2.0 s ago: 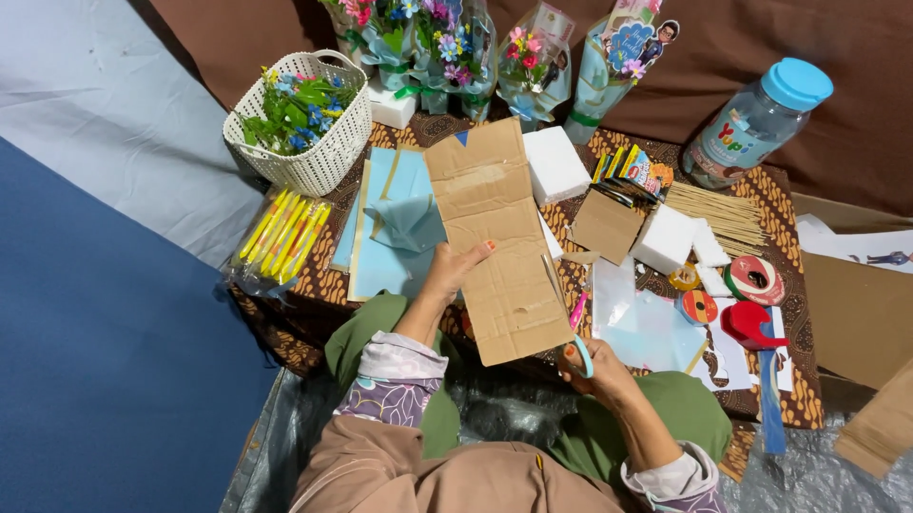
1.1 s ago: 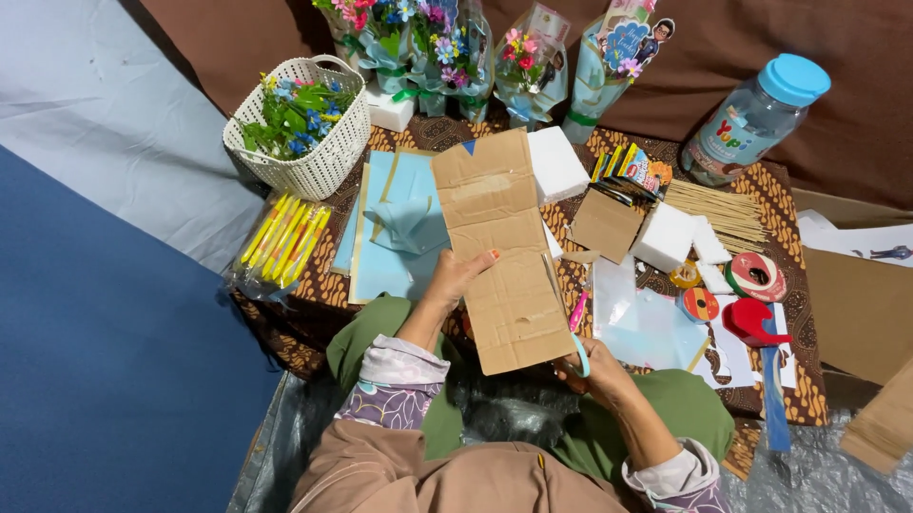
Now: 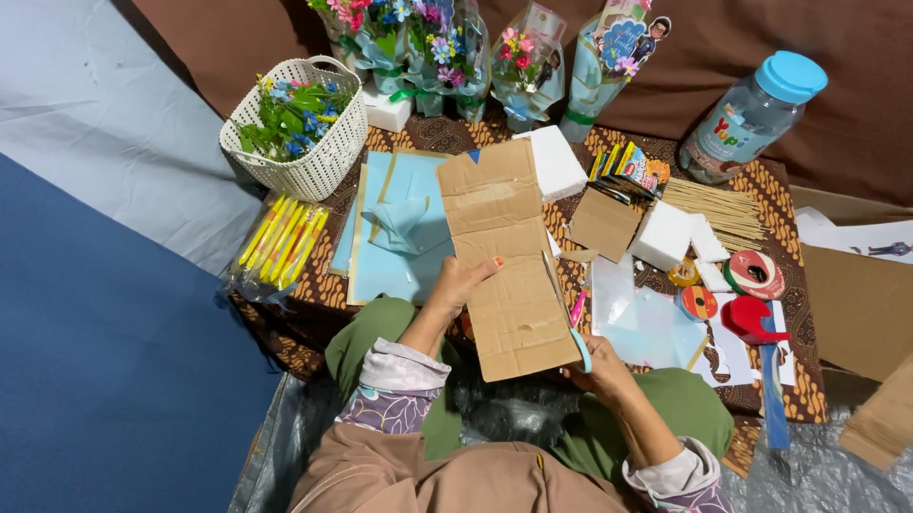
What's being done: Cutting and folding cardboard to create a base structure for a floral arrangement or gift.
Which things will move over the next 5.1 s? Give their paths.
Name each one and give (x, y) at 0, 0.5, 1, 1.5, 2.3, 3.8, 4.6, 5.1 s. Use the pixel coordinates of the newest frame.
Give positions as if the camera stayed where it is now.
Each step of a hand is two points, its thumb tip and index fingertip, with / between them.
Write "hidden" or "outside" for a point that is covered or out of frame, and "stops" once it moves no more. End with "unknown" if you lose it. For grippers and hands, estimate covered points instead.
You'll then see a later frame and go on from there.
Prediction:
long brown cardboard sheet: (506, 261) (511, 268) (516, 272) (511, 278) (508, 295) (546, 290) (554, 301) (555, 304)
scissors with light blue handles: (569, 319) (568, 317) (569, 318) (567, 317) (549, 299) (589, 312) stops
left hand: (507, 263)/(489, 268) (510, 268)/(491, 273) (511, 272)/(488, 275) (496, 263)/(476, 269) (485, 249)/(474, 251) (533, 245)/(515, 245) (546, 253)/(531, 250) (546, 258)/(533, 252)
right hand: (561, 363)/(565, 362) (561, 356)/(558, 359) (561, 347)/(558, 354) (561, 355)/(563, 359) (555, 365)/(545, 357) (579, 351)/(569, 347) stops

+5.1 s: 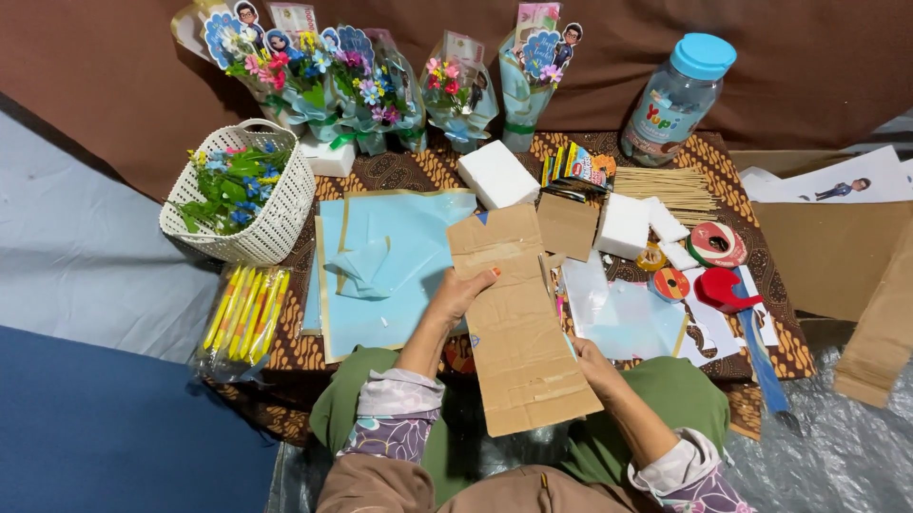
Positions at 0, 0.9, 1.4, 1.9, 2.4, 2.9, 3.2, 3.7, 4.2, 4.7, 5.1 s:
long brown cardboard sheet: (518, 316) (521, 325) (516, 333) (518, 341) (519, 341) (521, 346) (520, 348) (524, 351) (524, 357) (526, 366) (528, 366)
left hand: (499, 274)/(487, 270) (502, 282)/(488, 280) (468, 258)/(468, 260) (479, 262)/(472, 265) (478, 263)/(473, 267) (484, 271)/(478, 274) (484, 269)/(478, 272) (491, 275)/(485, 279) (490, 275)/(484, 280) (497, 281)/(489, 287) (504, 287)/(496, 293)

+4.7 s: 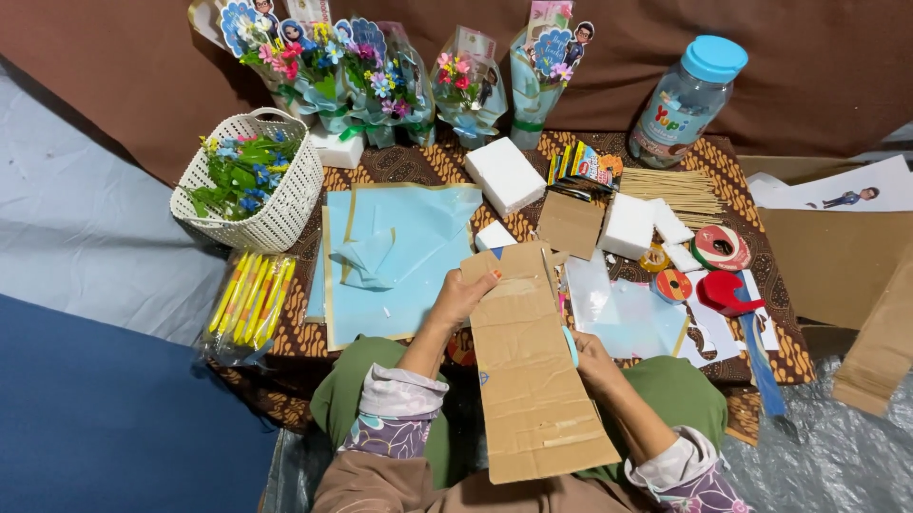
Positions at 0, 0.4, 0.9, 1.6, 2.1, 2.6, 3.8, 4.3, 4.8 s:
long brown cardboard sheet: (529, 359) (531, 359) (533, 363) (534, 362) (528, 367) (527, 375) (438, 330) (451, 339) (470, 362)
scissors with light blue handles: (562, 313) (565, 312) (565, 312) (568, 308) (572, 307) (589, 287) (634, 254) stops
small white foam block: (495, 237) (495, 237) (495, 237) (495, 237) (495, 237) (495, 237) (495, 237) (488, 255) (516, 272)
thin cardboard strip: hidden hidden hidden (602, 436) (602, 436) (606, 361) (638, 302) (649, 302) (649, 302)
left hand: (503, 274)/(495, 280) (510, 280)/(502, 286) (509, 279)/(499, 286) (512, 281)/(505, 287) (518, 291)/(509, 295) (508, 279)/(500, 283) (378, 237)/(396, 255) (397, 247)/(402, 247) (469, 270)/(471, 282)
right hand: (558, 353)/(551, 348) (557, 345)/(550, 346) (557, 347)/(550, 343) (561, 337)/(554, 337) (558, 329)/(549, 332) (574, 309)/(577, 317) (655, 250)/(687, 246) (506, 268)/(523, 238) (572, 276)/(550, 245)

